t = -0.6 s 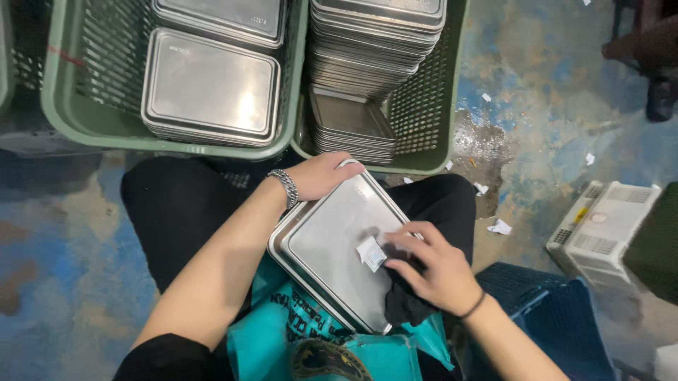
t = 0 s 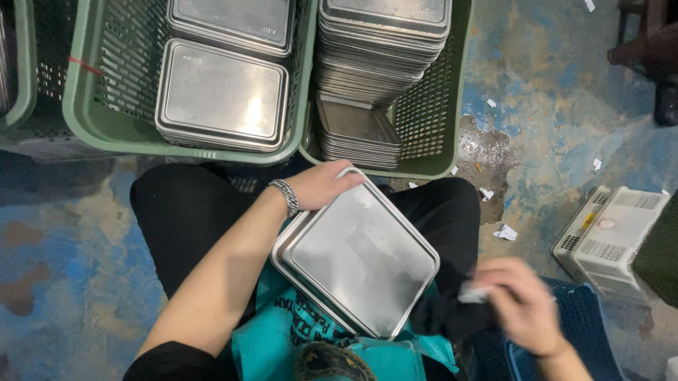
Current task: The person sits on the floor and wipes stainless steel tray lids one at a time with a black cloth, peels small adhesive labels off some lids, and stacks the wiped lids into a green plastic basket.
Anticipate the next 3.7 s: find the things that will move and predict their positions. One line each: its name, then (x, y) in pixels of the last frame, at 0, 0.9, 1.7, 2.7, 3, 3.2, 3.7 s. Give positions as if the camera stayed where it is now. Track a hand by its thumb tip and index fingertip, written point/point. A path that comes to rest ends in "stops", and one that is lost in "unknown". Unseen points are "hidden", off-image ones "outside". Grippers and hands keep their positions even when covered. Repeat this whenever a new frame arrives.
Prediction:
stainless steel tray lid: (357, 254) (362, 256) (366, 253) (212, 82) (223, 87) (229, 91) (229, 91)
black cloth: (456, 312) (410, 244) (398, 192) (371, 217) (369, 202) (375, 207) (360, 218)
left hand: (362, 177)/(355, 178) (360, 169)/(378, 172) (346, 164)/(364, 170) (249, 131)/(238, 117) (248, 102)/(233, 82) (334, 173)/(333, 140) (317, 190)/(330, 187)
right hand: (489, 284)/(485, 282) (395, 246)/(404, 209) (377, 200)/(375, 176) (382, 202)/(370, 198) (390, 211)/(383, 184) (386, 213)/(388, 196) (405, 246)/(411, 240)

